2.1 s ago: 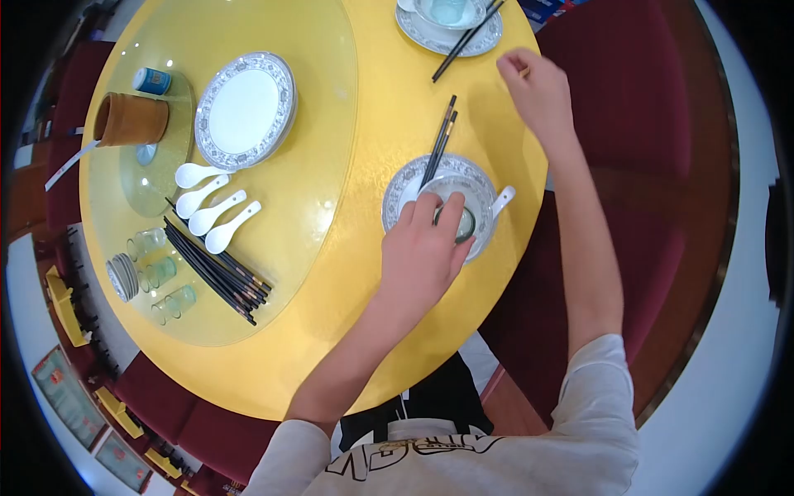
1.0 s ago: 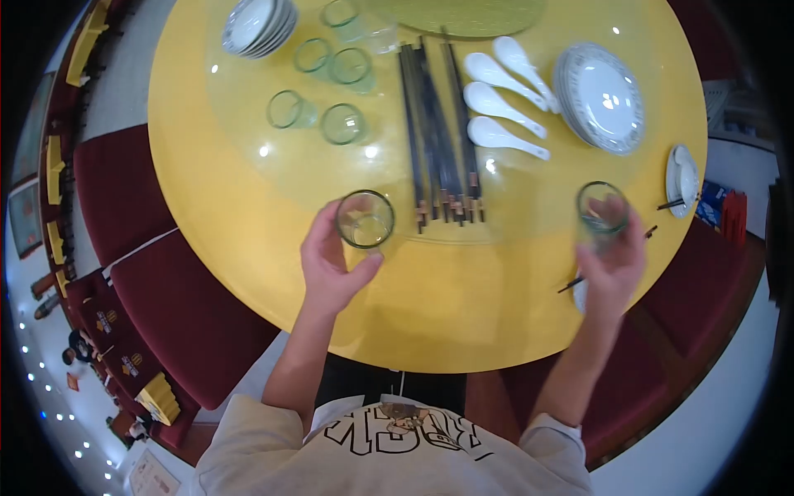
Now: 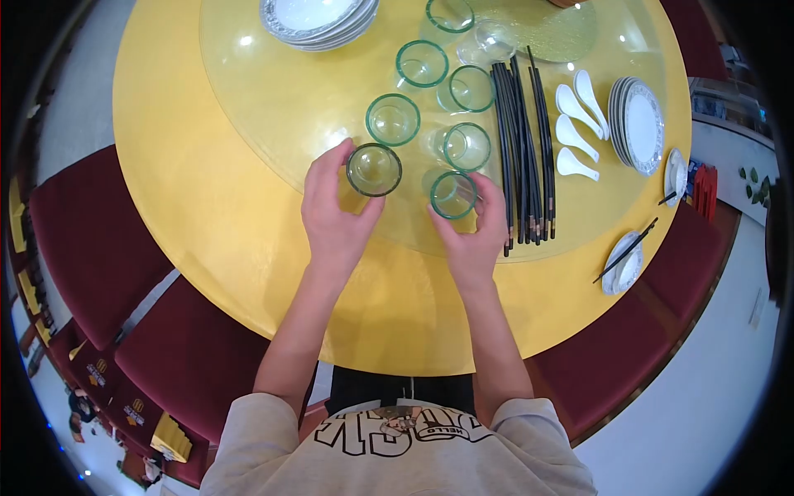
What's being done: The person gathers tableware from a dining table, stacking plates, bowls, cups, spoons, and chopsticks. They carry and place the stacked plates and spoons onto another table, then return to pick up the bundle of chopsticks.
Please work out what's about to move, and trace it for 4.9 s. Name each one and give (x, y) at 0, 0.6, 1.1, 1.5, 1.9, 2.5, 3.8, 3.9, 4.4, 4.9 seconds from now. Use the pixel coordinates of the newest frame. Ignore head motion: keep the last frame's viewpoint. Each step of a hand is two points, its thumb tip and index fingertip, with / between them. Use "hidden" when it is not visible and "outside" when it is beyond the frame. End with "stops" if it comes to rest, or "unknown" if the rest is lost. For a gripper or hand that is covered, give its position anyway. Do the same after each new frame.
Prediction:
dark-rimmed drinking glass: (373, 170) (378, 154) stops
pair of black chopsticks: (625, 250) (625, 250) (625, 250) (641, 247) (638, 240) (647, 225) (582, 257) (592, 286) (563, 154) (552, 135)
pair of black chopsticks: (669, 197) (669, 197) (669, 197) (669, 197) (674, 196) (684, 239) (570, 249) (575, 280) (556, 153) (548, 135)
left hand: (379, 189)/(350, 143) (449, 266)/(443, 270) (605, 284)/(603, 276) (603, 277)/(600, 273) (599, 271)/(595, 271) (605, 273)/(597, 278) (494, 332)/(485, 343) (493, 343)/(482, 354) (504, 302)/(505, 317) (502, 283)/(502, 296)
right hand: (434, 207)/(469, 175) (546, 261)/(570, 253) (646, 292)/(651, 290) (670, 236)/(666, 234) (665, 198)/(660, 200) (676, 243)/(671, 242) (604, 266)/(613, 265) (606, 256)/(594, 247) (556, 208)/(558, 205) (537, 172)/(554, 154)

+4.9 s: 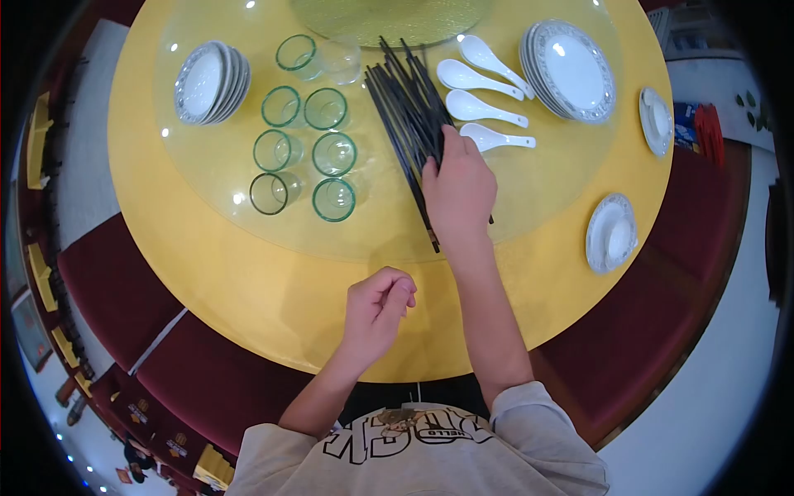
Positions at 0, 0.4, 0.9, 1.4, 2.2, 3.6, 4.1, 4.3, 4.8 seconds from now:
small white patterned bowl: (619, 238) (619, 238) (619, 238) (623, 233) (613, 160) (183, 92) hidden hidden hidden
small white patterned bowl: (660, 119) (660, 119) (660, 120) (660, 120) (641, 147) (188, 82) (204, 80) (193, 88) (167, 93)
left hand: (405, 280)/(412, 294) (451, 257)/(456, 265) (598, 242)/(595, 232) (613, 225)/(605, 228) (578, 154)/(578, 181) (164, 100)/(176, 110) (176, 95)/(177, 91) (165, 97)/(172, 77) (135, 137)/(145, 118)
right hand: (434, 160)/(450, 136) (493, 181)/(505, 159) (651, 256)/(651, 254) (666, 136)/(655, 145) (659, 163)/(654, 174) (191, 59)/(227, 77) (213, 57)/(231, 35) (206, 66)/(209, 33) (207, 63)/(193, 27)

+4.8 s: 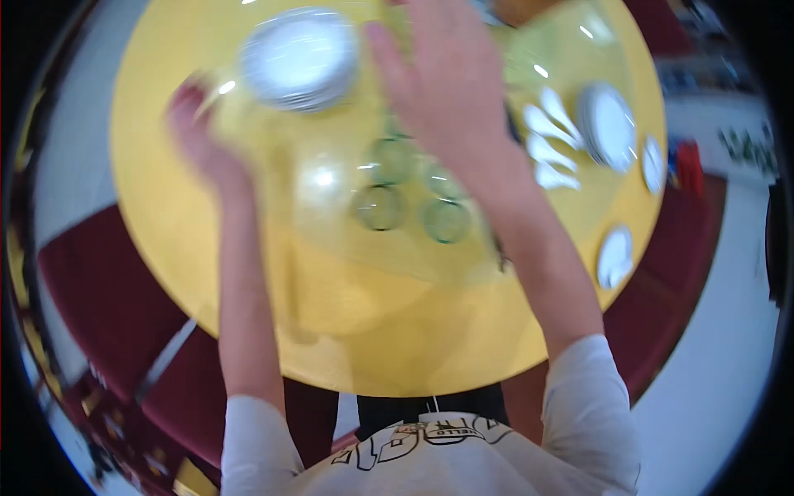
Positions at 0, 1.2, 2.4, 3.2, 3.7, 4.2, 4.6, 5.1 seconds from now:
white ceramic spoon: (617, 268) (615, 274) (588, 250) (555, 201) (551, 179) stops
white ceramic spoon: hidden (658, 166) (577, 238) (562, 206) (560, 184) (568, 185) hidden hidden
white plate with patterned rim: (653, 165) (653, 165) (653, 165) (653, 165) (653, 165) (653, 165) (653, 165) (651, 185)
left hand: (182, 106)/(194, 84) (654, 156)/(652, 144) (572, 234)/(565, 228) (550, 193)/(541, 187) (547, 173)/(538, 168) (542, 164)/(534, 157) (595, 226)/(595, 213) (599, 258)/(597, 254)
right hand: (376, 39)/outside (630, 266)/(632, 259) (615, 264)/(617, 260) (585, 209)/(578, 204) (575, 184)/(573, 182) (592, 193)/(592, 188) (654, 207)/(648, 206) (653, 196)/(648, 198)

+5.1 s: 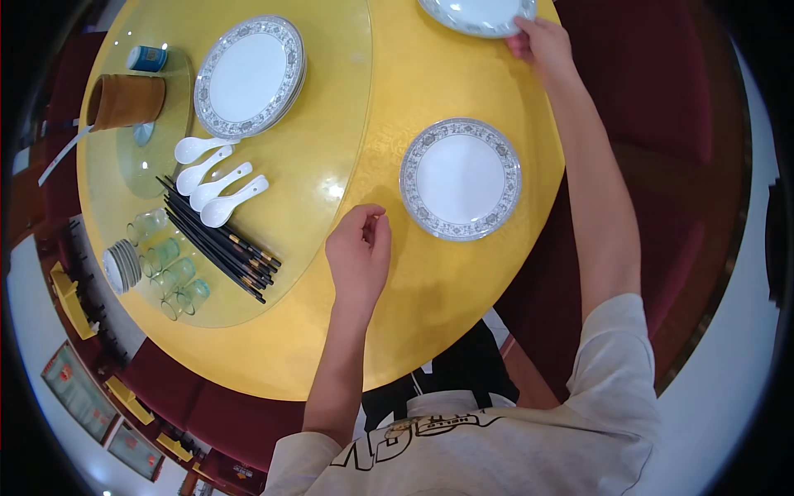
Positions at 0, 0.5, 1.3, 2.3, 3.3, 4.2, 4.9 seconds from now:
white plate with patterned rim: (460, 179) (460, 179) (462, 184) (252, 86) hidden hidden hidden
white plate with patterned rim: (478, 9) (483, 178) (461, 180) (246, 84) hidden hidden hidden
large round glass turntable: (217, 136) (217, 136) (217, 136) (217, 136) (207, 148) (177, 130) (167, 126)
left hand: (381, 219)/(380, 213) (420, 179)/(411, 170) (405, 190)/(397, 187) (207, 123)/(208, 128) (277, 355)/(278, 355) (301, 368)/(293, 369) (328, 390)/(319, 390)
right hand: (515, 18)/(513, 26) (530, 199)/(525, 210) (512, 196)/(515, 202) (299, 51)/(309, 59) (371, 44)/(387, 36) (396, 136)/(404, 147) (438, 162)/(434, 156)

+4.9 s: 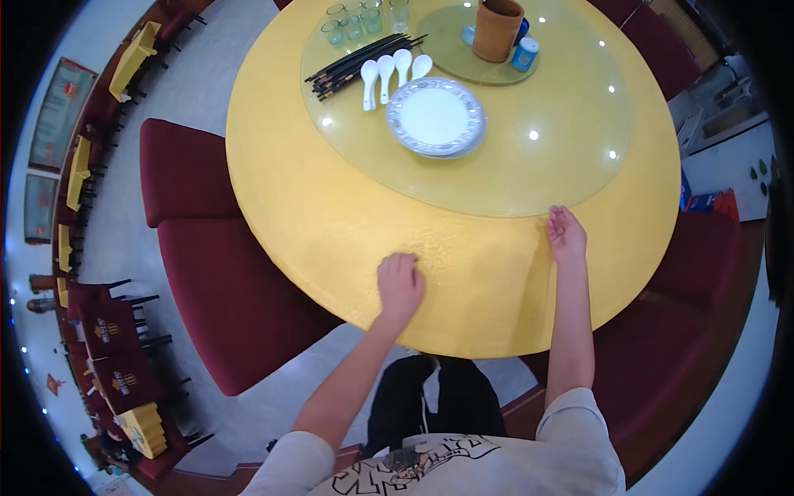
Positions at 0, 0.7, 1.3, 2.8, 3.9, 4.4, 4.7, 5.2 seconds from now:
large round glass turntable: (471, 77) (466, 87) (409, 22) stops
left hand: (412, 268)/(412, 261) (416, 373)/(418, 368) (232, 425)/(230, 421) (131, 399)/(131, 396) (90, 232)/(91, 234) (104, 169)/(106, 171) (111, 135)/(112, 138) (147, 68)/(147, 70)
right hand: (563, 206)/(559, 205) (523, 208)/(519, 207) (290, 350)/(291, 346) (129, 395)/(133, 392) (92, 239)/(96, 239) (102, 179)/(106, 180) (108, 144)/(111, 145) (144, 78)/(147, 75)

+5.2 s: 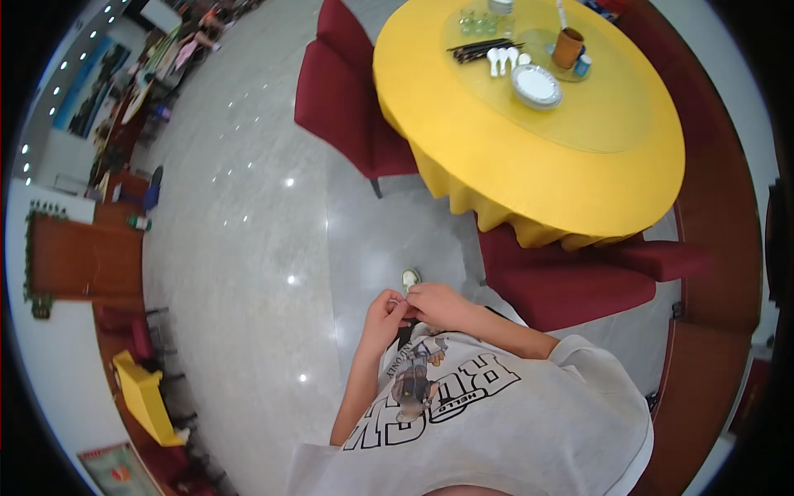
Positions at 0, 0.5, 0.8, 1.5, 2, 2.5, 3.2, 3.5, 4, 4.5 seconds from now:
stack of patterned plates: (536, 86) (536, 86) (536, 86) (526, 93) (527, 93) (520, 95) (517, 120) (522, 138) (533, 135) (531, 133)
left hand: (403, 300)/(406, 301) (393, 233)/(393, 235) (415, 186)/(415, 188) (515, 78)/(503, 77) (520, 78)/(515, 81) (505, 82)/(497, 84) (508, 120)/(493, 125) (521, 143)/(507, 151) (547, 141)/(537, 158) (540, 132)/(536, 152)
right hand: (416, 312)/(412, 306) (402, 240)/(397, 231) (418, 196)/(419, 188) (553, 92)/(563, 97) (544, 86)/(552, 95) (536, 84)/(539, 90) (522, 106)/(513, 101) (523, 125)/(507, 120) (531, 124)/(510, 127) (529, 118)/(508, 126)

